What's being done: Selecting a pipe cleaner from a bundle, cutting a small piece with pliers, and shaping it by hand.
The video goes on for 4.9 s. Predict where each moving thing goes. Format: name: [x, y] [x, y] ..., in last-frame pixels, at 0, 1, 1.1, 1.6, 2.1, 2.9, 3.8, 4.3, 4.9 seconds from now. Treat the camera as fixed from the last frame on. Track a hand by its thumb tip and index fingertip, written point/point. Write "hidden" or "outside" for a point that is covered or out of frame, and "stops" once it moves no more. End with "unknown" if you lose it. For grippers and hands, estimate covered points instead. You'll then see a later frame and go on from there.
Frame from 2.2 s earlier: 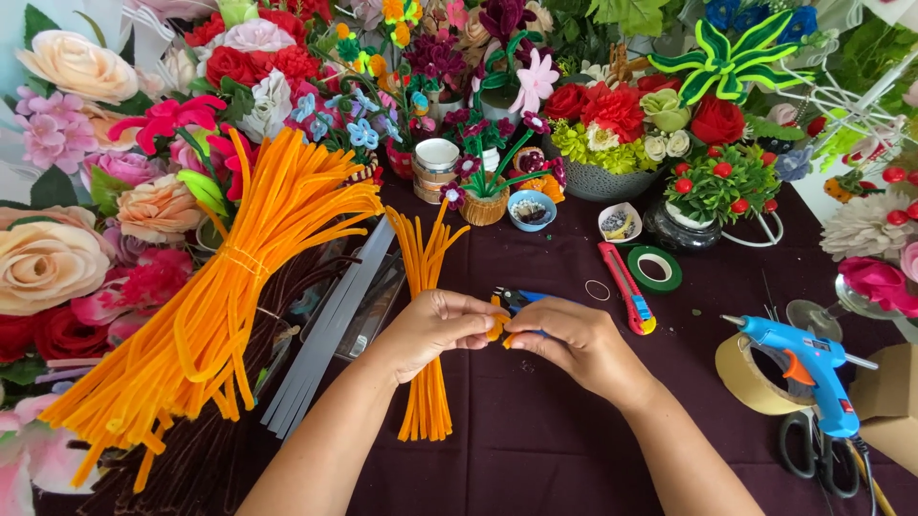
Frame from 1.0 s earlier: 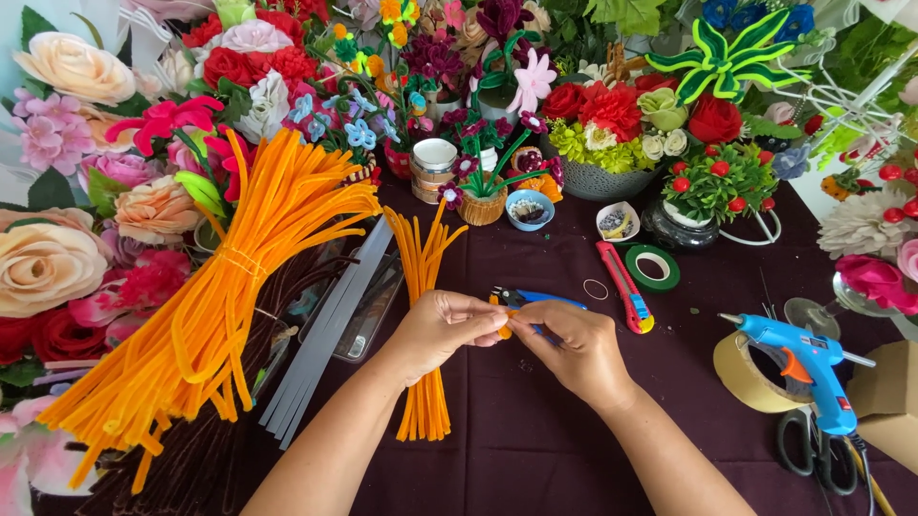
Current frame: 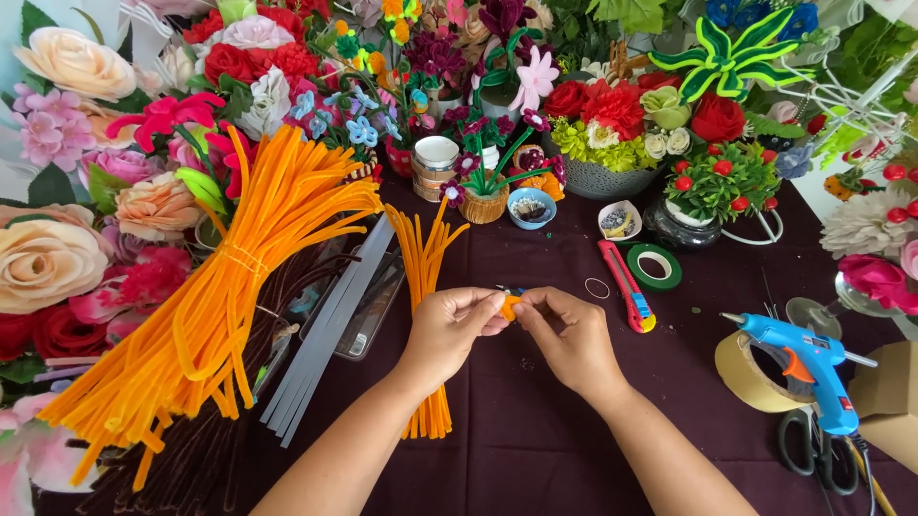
right hand: [518, 303]/[514, 312] [519, 302]/[516, 293] [520, 303]/[517, 294] [515, 305]/[515, 290] [513, 306]/[515, 296] [515, 309]/[516, 309] [514, 309]/[513, 311] [515, 305]/[509, 312] [504, 308]/[503, 300]

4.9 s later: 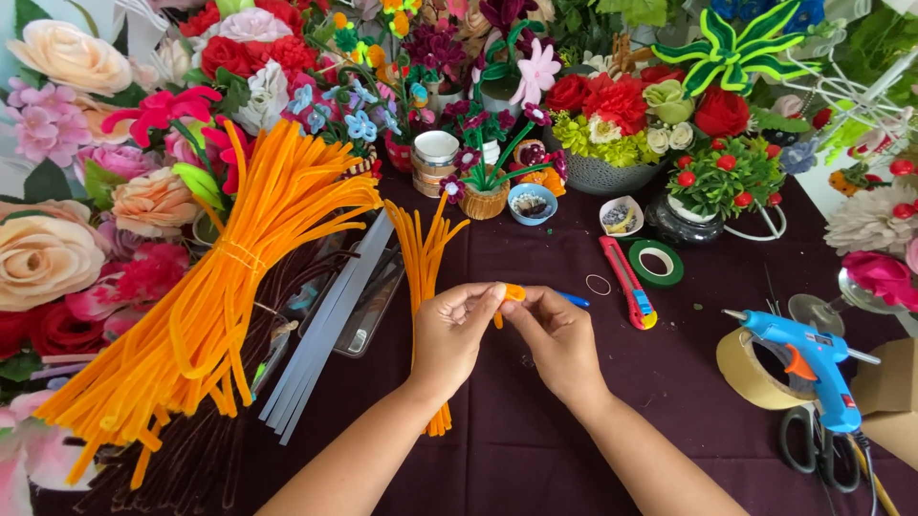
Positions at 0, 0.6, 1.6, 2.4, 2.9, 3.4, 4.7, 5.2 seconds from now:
short orange pipe cleaner piece: [514, 292] [518, 299] [510, 292] [512, 299] [515, 301] [511, 293] [546, 266] [569, 272]
left hand: [506, 290]/[512, 281] [512, 303]/[517, 296] [507, 300]/[512, 298] [512, 305]/[513, 314] [512, 306]/[519, 309] [510, 301]/[517, 306] [489, 283]/[488, 268] [465, 275]/[470, 263]
right hand: [504, 304]/[503, 296] [523, 291]/[515, 294] [519, 297]/[515, 301] [518, 299]/[517, 302] [520, 294]/[518, 301] [528, 287]/[515, 288] [551, 260]/[546, 264] [485, 315]/[499, 311]

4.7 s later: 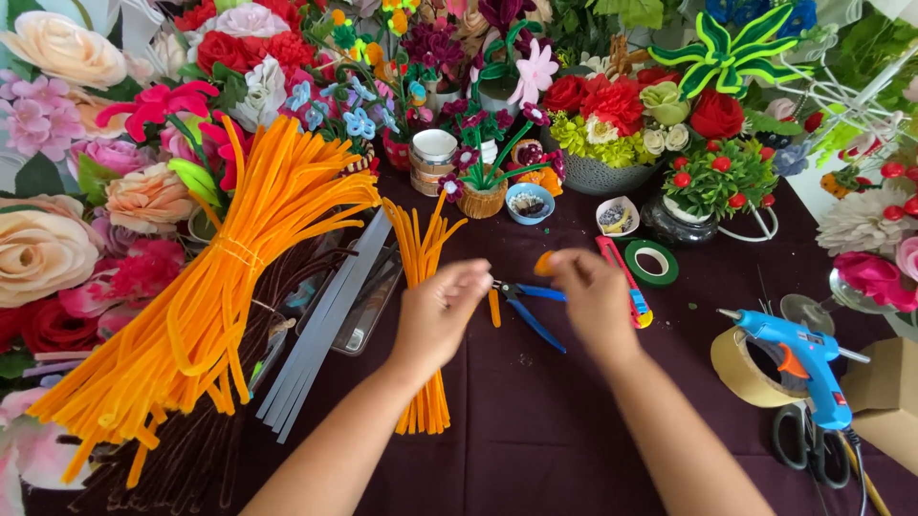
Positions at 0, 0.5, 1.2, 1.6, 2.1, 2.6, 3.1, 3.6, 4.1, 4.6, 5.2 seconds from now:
short orange pipe cleaner piece: [545, 264] [568, 269] stops
short orange pipe cleaner piece: [495, 308] [492, 299] [501, 285] [506, 284] [512, 290] [506, 279] [495, 278] [499, 280] [500, 278] [509, 284] [514, 290]
left hand: [489, 280]/[488, 265] [464, 272]/[470, 260] [494, 290]/[494, 277] [495, 294]/[494, 282] [494, 301]/[497, 302] [489, 285]/[496, 289] [492, 287]/[495, 293] [494, 290]/[496, 291] [492, 288]/[494, 282] [493, 288]/[499, 283] [498, 295]/[499, 277]
right hand: [550, 258]/[545, 261] [483, 312]/[497, 308] [496, 300]/[494, 296] [488, 307]/[487, 298] [496, 304]/[492, 298] [502, 291]/[499, 289] [512, 284]/[499, 287] [505, 291]/[494, 290] [499, 297]/[494, 301] [495, 303]/[497, 302] [492, 305]/[493, 301]

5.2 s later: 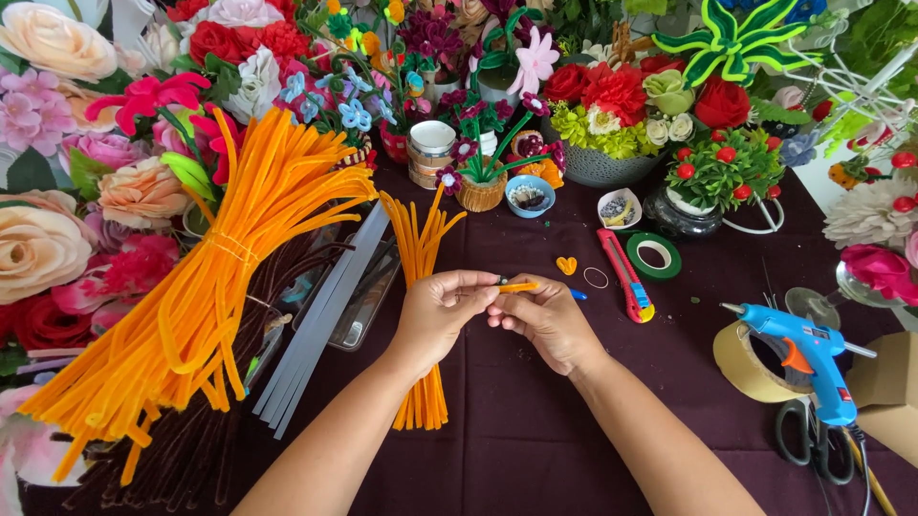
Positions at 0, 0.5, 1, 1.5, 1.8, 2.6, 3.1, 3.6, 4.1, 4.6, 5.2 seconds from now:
short orange pipe cleaner piece: [511, 288] [506, 278] [509, 277] [494, 281] [496, 279] [490, 306] [488, 295] [486, 296] [489, 311] [491, 302] [485, 310]
left hand: [497, 292]/[498, 274] [490, 283]/[486, 252] [490, 287]/[471, 248] [497, 295]/[482, 257] [498, 289]/[497, 276] [495, 300]/[498, 292] [487, 300]/[491, 291] [486, 302]/[488, 304] [483, 311]/[470, 328] [487, 311]/[492, 305] [489, 302]/[497, 297]
right hand: [491, 302]/[491, 298] [492, 285]/[486, 295] [494, 286]/[492, 294] [503, 283]/[497, 277] [503, 283]/[499, 275] [496, 294]/[490, 290] [496, 294]/[495, 289] [494, 297]/[493, 292] [496, 314]/[493, 311] [495, 314]/[495, 303] [499, 305]/[497, 301]

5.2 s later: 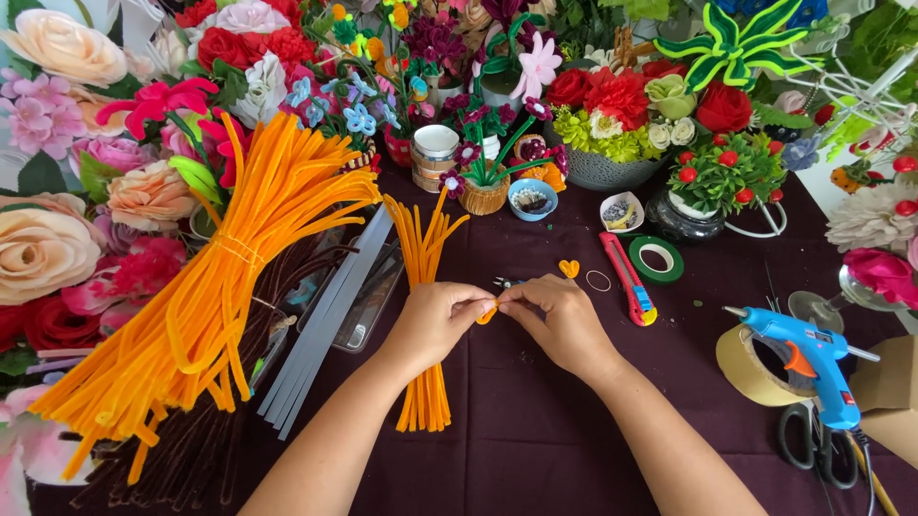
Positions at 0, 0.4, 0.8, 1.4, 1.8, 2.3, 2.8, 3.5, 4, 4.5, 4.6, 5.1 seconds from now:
short orange pipe cleaner piece: [488, 312] [486, 315] [490, 304] [490, 292] [491, 324] [485, 331] [490, 325] [497, 314] [497, 312] [497, 294] stops
left hand: [491, 304]/[500, 299] [487, 303]/[496, 295] [492, 313]/[496, 298] [486, 294]/[488, 284] [478, 310]/[486, 309] [484, 329]/[490, 328] [489, 317]/[495, 313] [497, 311]/[503, 309] [502, 312]/[505, 307] [494, 299]/[498, 290] stops
right hand: [502, 308]/[499, 303] [497, 309]/[497, 297] [500, 305]/[499, 298] [500, 306]/[497, 297] [499, 334]/[480, 331] [493, 354]/[476, 346] [494, 336]/[489, 330] [507, 315]/[509, 315] [512, 311]/[513, 319] [502, 306]/[504, 289] [498, 306]/[504, 287] [500, 307]/[512, 282]

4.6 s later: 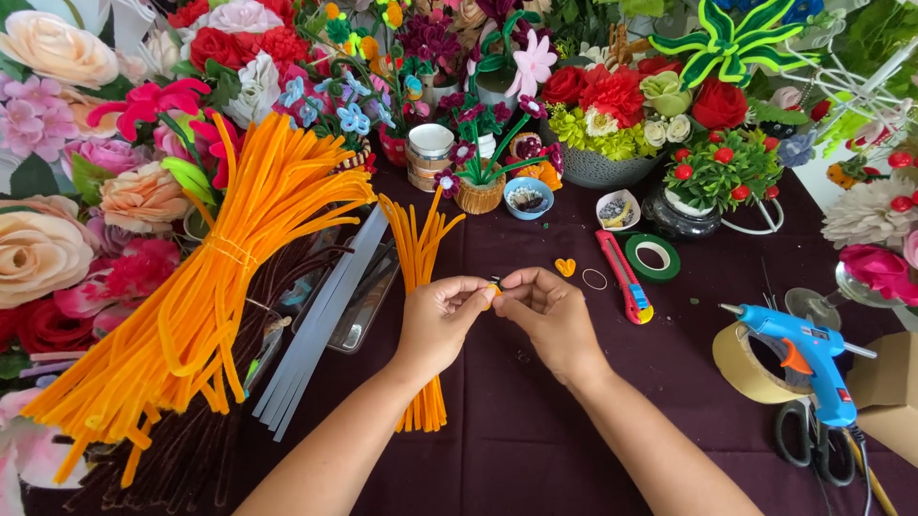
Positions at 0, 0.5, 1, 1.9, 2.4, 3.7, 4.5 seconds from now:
left hand: [493, 294]/[495, 284] [496, 297]/[495, 289] [495, 286]/[497, 283] [496, 295]/[500, 276] [488, 291]/[497, 272] [494, 313]/[479, 246] [490, 308]/[478, 253]
right hand: [495, 305]/[501, 285] [497, 306]/[508, 281] [482, 295]/[480, 294] [506, 297]/[503, 299] stops

